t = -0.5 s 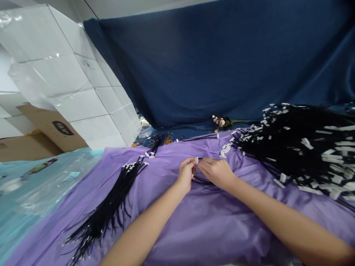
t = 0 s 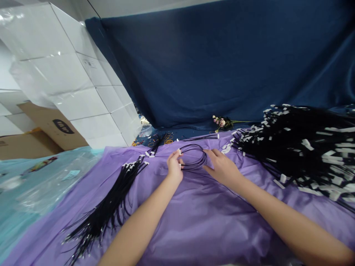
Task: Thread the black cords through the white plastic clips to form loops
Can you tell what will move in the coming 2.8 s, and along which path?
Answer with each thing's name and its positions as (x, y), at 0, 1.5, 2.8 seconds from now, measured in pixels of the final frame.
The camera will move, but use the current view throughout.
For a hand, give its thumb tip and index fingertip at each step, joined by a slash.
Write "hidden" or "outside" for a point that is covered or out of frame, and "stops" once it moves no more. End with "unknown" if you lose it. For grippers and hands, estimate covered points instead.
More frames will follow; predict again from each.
bunch of black cord loops with white clips: (192, 157) (187, 151) (193, 156)
right hand: (205, 165)/(203, 151) (195, 192)/(186, 169) (210, 171)/(201, 174)

